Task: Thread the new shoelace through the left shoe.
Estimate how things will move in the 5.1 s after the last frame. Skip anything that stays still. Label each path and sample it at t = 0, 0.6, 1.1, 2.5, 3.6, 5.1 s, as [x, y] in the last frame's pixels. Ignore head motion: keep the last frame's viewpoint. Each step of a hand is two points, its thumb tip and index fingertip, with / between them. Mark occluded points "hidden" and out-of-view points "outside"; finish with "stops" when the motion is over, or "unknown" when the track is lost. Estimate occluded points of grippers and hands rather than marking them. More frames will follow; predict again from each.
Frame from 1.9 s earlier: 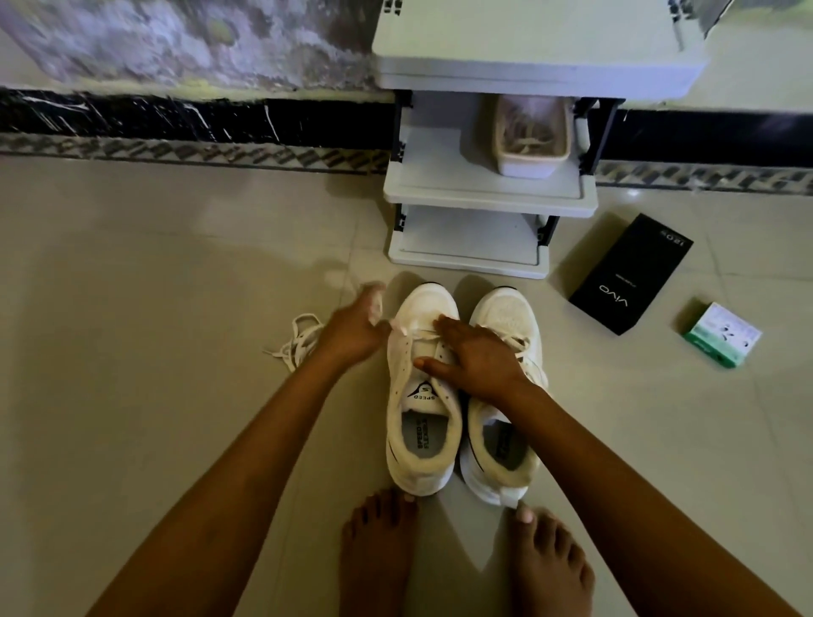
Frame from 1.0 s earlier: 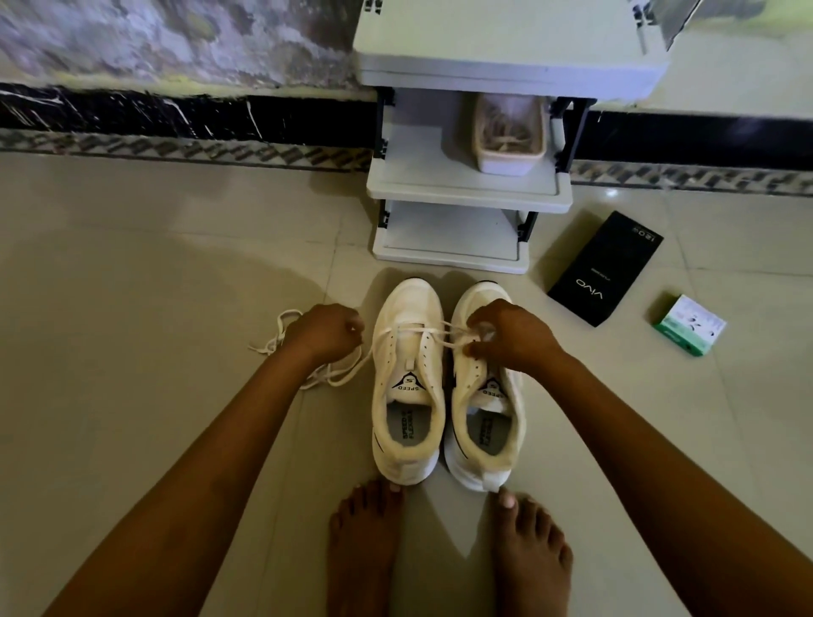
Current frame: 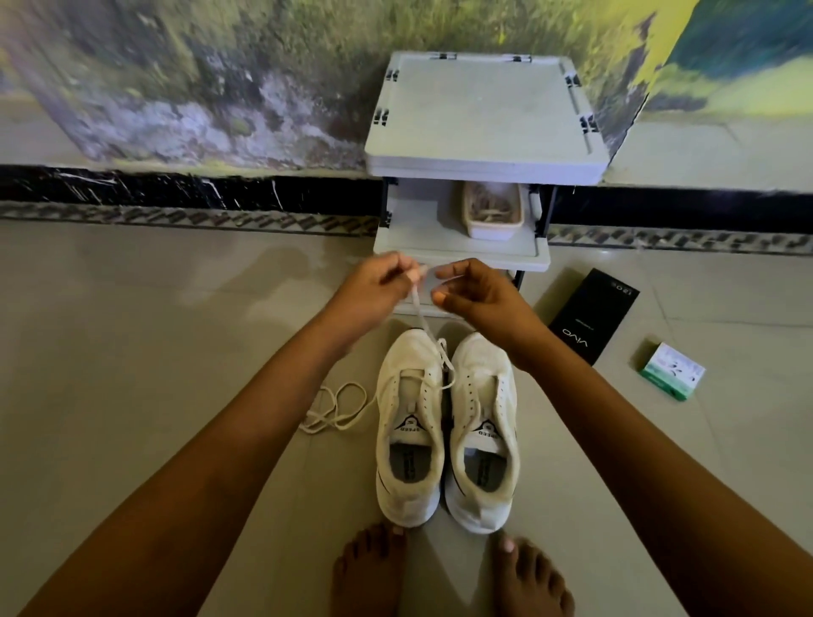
white shoelace: [422, 312] [382, 349] [388, 400] [427, 384] [404, 403] [393, 365]
left hand: [419, 273]/[426, 282] [369, 267]/[379, 249] [404, 342]/[413, 349] [423, 375]/[431, 374] [410, 381]/[416, 366] [388, 354]/[396, 365]
right hand: [433, 299]/[433, 280] [391, 350]/[371, 370] [404, 404]/[428, 368] [440, 383]/[432, 369] [439, 347]/[440, 361] [420, 385]/[427, 359]

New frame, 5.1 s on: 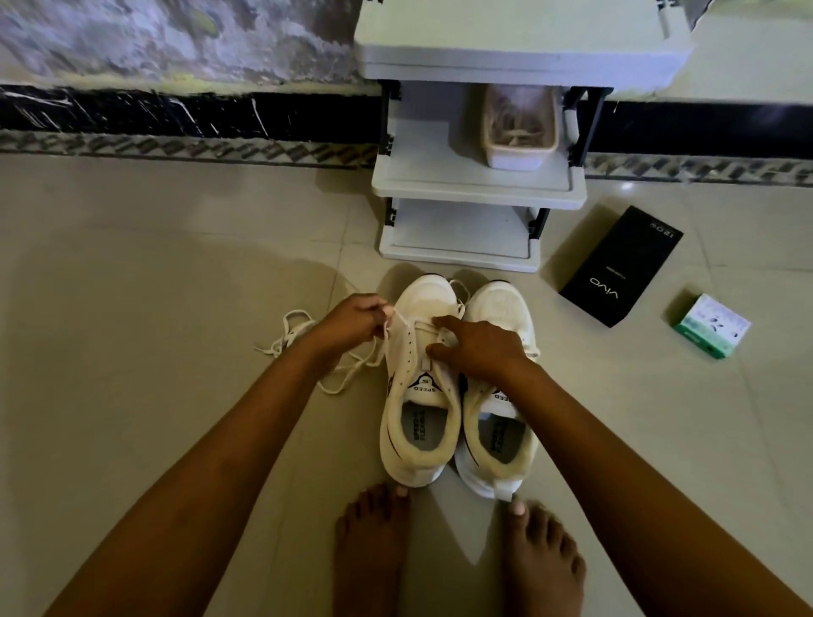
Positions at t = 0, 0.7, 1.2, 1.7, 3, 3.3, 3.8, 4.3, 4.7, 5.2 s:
white shoelace: [396, 321] [388, 325] [376, 334] outside [444, 334] [445, 327] [452, 327] [402, 348] [470, 58] hidden
left hand: [390, 308]/[399, 320] [333, 348]/[333, 346] [347, 216]/[348, 204] unknown
right hand: [426, 343]/[435, 312] [458, 311]/[447, 317] [498, 207]/[491, 208] unknown

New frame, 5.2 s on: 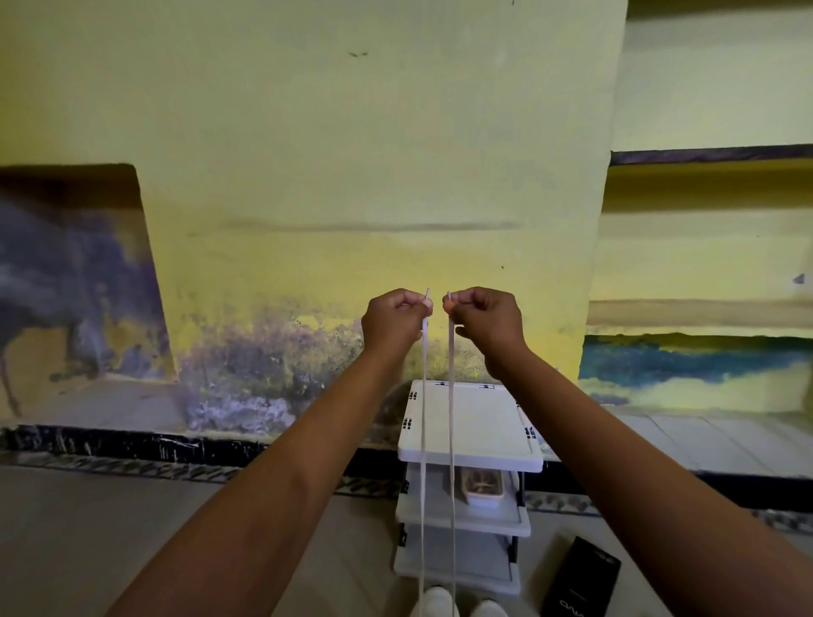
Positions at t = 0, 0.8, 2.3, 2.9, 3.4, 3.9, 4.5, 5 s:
white shoelace: [437, 471] [429, 469] [421, 485] outside outside outside outside outside
left hand: [426, 305]/[432, 307] [413, 303]/[414, 306] [409, 346]/[413, 351] [403, 540]/[405, 542] [396, 579]/[399, 580] [396, 582]/[398, 581] [417, 576]/[417, 578] [405, 574]/[407, 575]
right hand: [447, 305]/[444, 303] [451, 311]/[447, 309] [437, 361]/[436, 367] [449, 604]/[448, 599] outside outside outside outside

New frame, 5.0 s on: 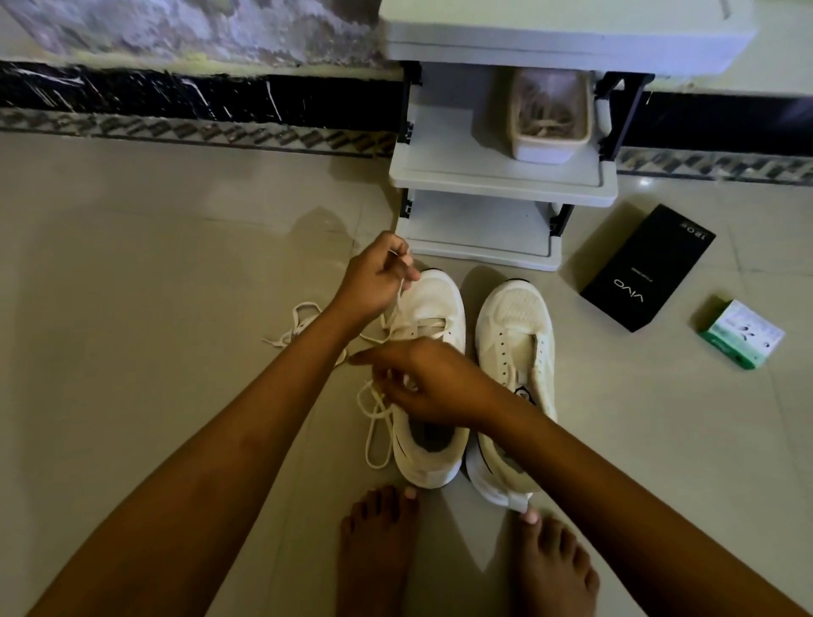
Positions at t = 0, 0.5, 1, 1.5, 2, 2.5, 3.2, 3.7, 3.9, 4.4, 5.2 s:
white shoelace: [381, 337] [380, 398] [379, 402] [382, 400] [461, 319] [486, 306] [471, 336] [460, 333] [454, 333] [473, 295] [478, 301]
left hand: [405, 258]/[407, 259] [434, 329]/[438, 326] [441, 324]/[436, 330] [439, 324]/[446, 313] [442, 354]/[439, 311] [442, 353]/[439, 307] [440, 353]/[441, 312] [431, 315]/[430, 324] [439, 281]/[448, 305] [403, 304]/[412, 312] [409, 293]/[414, 299]
right hand: [375, 377]/[347, 355] [452, 337]/[450, 315] [453, 337]/[452, 317] [453, 330]/[455, 327] [486, 252]/[483, 265] [591, 215]/[564, 240] [477, 303]/[471, 321] [502, 314]/[508, 311] [503, 321]/[510, 305] [503, 247]/[509, 283] [534, 289]/[519, 301]

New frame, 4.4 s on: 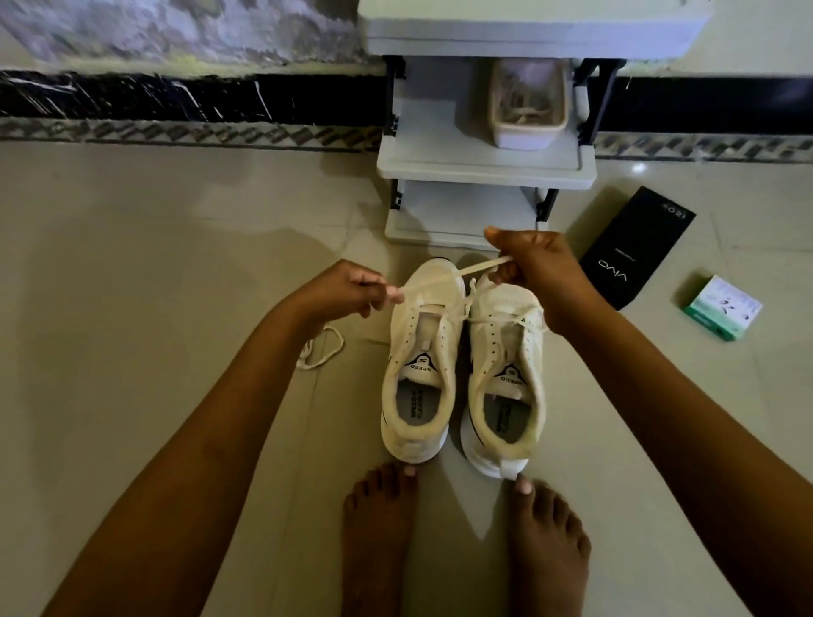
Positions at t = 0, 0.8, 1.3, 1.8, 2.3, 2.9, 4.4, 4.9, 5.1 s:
white shoelace: [460, 277] [466, 284] [438, 314] [423, 316] [419, 313] [416, 315] [394, 291] [394, 295] [390, 289]
left hand: [394, 290]/[403, 297] [399, 279]/[404, 285] [426, 294]/[446, 297] [426, 333]/[413, 307] [391, 329]/[411, 318] [391, 331]/[408, 318] [345, 218]/[351, 228] [390, 273]/[400, 281] [362, 255]/[366, 261]
right hand: [486, 230]/[492, 263] [519, 270]/[505, 283] [436, 303]/[428, 292] [429, 314]/[430, 319] [428, 308]/[433, 312] [422, 309]/[423, 311] [418, 332]/[439, 287] stops

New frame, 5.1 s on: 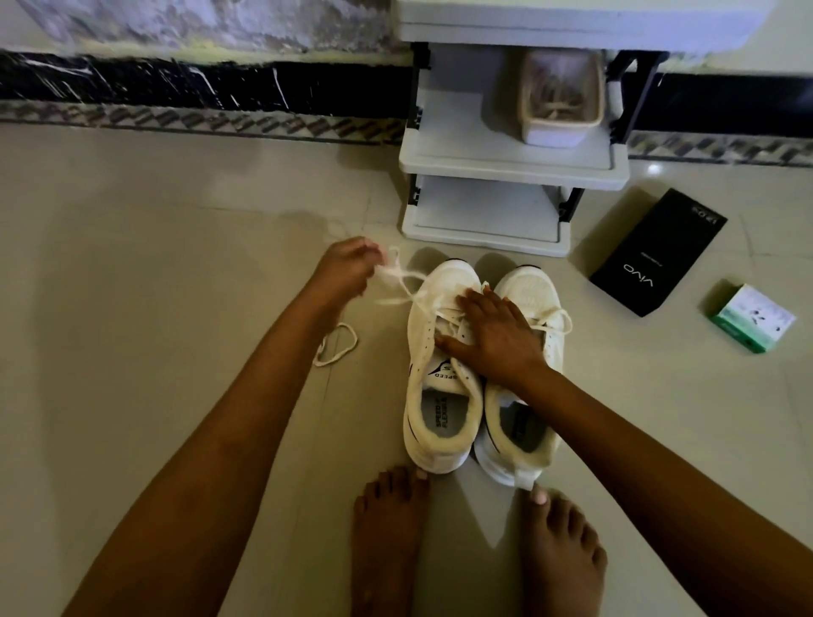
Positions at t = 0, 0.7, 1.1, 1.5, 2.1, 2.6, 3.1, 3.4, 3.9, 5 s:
white shoelace: [409, 288] [409, 296] [427, 295] [461, 317] [468, 323] [468, 326] [492, 303] [461, 322] [500, 293] [462, 324]
left hand: [381, 251]/[386, 258] [385, 278]/[391, 280] [397, 278]/[405, 281] [442, 310]/[449, 309] [451, 324]/[456, 317] [459, 322]/[462, 317] [452, 344]/[453, 301] [448, 346]/[447, 299] stops
right hand: [437, 334]/[458, 289] [436, 331]/[457, 285] [440, 337]/[473, 319] [478, 329]/[470, 332] [479, 330]/[468, 329] [474, 331]/[466, 328] [542, 228]/[536, 238] [475, 320]/[482, 326] [574, 196]/[558, 204] [473, 326]/[481, 329]

